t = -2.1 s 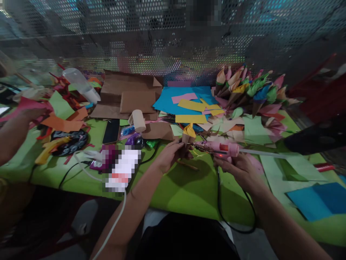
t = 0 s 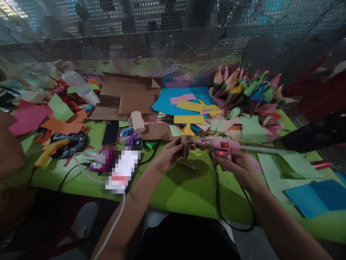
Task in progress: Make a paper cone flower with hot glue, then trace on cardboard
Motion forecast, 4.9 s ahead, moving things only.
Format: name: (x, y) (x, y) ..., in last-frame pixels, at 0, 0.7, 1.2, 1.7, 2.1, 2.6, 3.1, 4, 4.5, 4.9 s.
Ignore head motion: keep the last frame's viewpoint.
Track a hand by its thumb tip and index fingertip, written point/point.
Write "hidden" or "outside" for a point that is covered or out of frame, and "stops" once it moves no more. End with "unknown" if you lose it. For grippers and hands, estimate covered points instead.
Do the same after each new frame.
yellow and brown paper cone flower: (187, 139) (187, 139) (185, 136) (182, 134) (181, 136) (177, 139) (176, 141) (179, 136) (183, 139) (182, 139)
pink hot glue gun: (225, 147) (229, 145) (229, 145) (220, 149) (241, 136) (247, 153) (249, 155) (252, 159) stops
left hand: (185, 145)/(187, 139) (188, 149)/(189, 142) (186, 148)/(185, 138) (183, 144)/(183, 137) (185, 148)/(183, 136) (179, 150)/(176, 133) (180, 153)/(181, 135) (182, 150)/(179, 136) stops
right hand: (213, 158)/(215, 162) (215, 155)/(216, 160) (215, 156)/(215, 160) (211, 159)/(214, 164) (229, 145)/(226, 148) (244, 156)/(247, 163) (219, 158)/(216, 146) (194, 144)/(192, 144) (196, 145)/(193, 146) (197, 146)/(194, 146)

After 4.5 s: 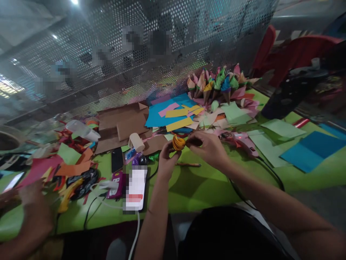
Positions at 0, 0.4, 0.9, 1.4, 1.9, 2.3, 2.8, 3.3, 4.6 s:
yellow and brown paper cone flower: (178, 143) (178, 143) (177, 142) (175, 141) (174, 139) (174, 139) (173, 138) (173, 138) (182, 141)
right hand: (189, 144)/(187, 145) (191, 145)/(188, 146) (190, 143)/(191, 145) (191, 142)/(191, 143) (190, 143)/(195, 143) (190, 145)/(186, 146) (187, 145)/(187, 146) stops

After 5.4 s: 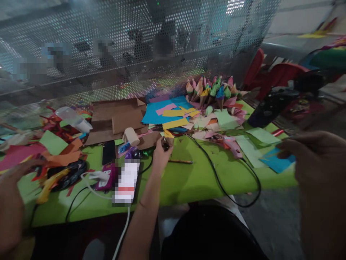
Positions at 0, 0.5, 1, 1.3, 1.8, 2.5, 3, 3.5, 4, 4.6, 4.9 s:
left hand: (172, 147)/(165, 137) (173, 149)/(166, 137) (172, 147)/(164, 136) (171, 146)/(162, 135) (172, 145)/(163, 134) (172, 144)/(163, 134) (174, 147)/(166, 136) (174, 147)/(165, 136) (174, 148)/(166, 137) (173, 145)/(171, 144) (165, 144)/(165, 142)

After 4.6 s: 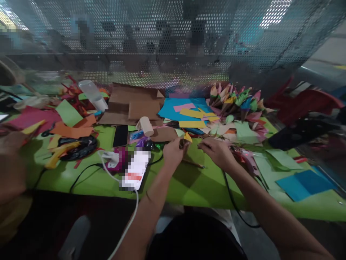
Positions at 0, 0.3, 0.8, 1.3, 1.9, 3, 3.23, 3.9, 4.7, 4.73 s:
left hand: (187, 144)/(184, 142) (179, 140)/(178, 139) (199, 128)/(200, 128) (191, 129)/(190, 127) (192, 131)/(191, 129) (176, 130)/(175, 125) (178, 131)/(176, 126) (179, 131)/(180, 126) stops
right hand: (199, 145)/(200, 151) (197, 144)/(198, 149) (202, 140)/(206, 151) (199, 149)/(198, 153) (201, 152)/(199, 156) (200, 146)/(198, 151) stops

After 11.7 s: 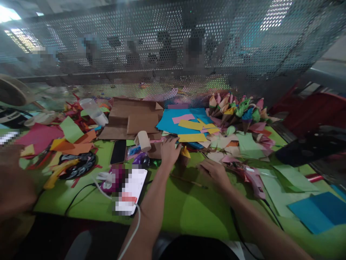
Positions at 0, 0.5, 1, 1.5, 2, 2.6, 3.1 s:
left hand: (179, 145)/(179, 138) (179, 144)/(179, 139) (181, 146)/(182, 141) (183, 146)/(183, 141) (175, 142)/(175, 138) (174, 143)/(173, 142) (191, 162)/(181, 157)

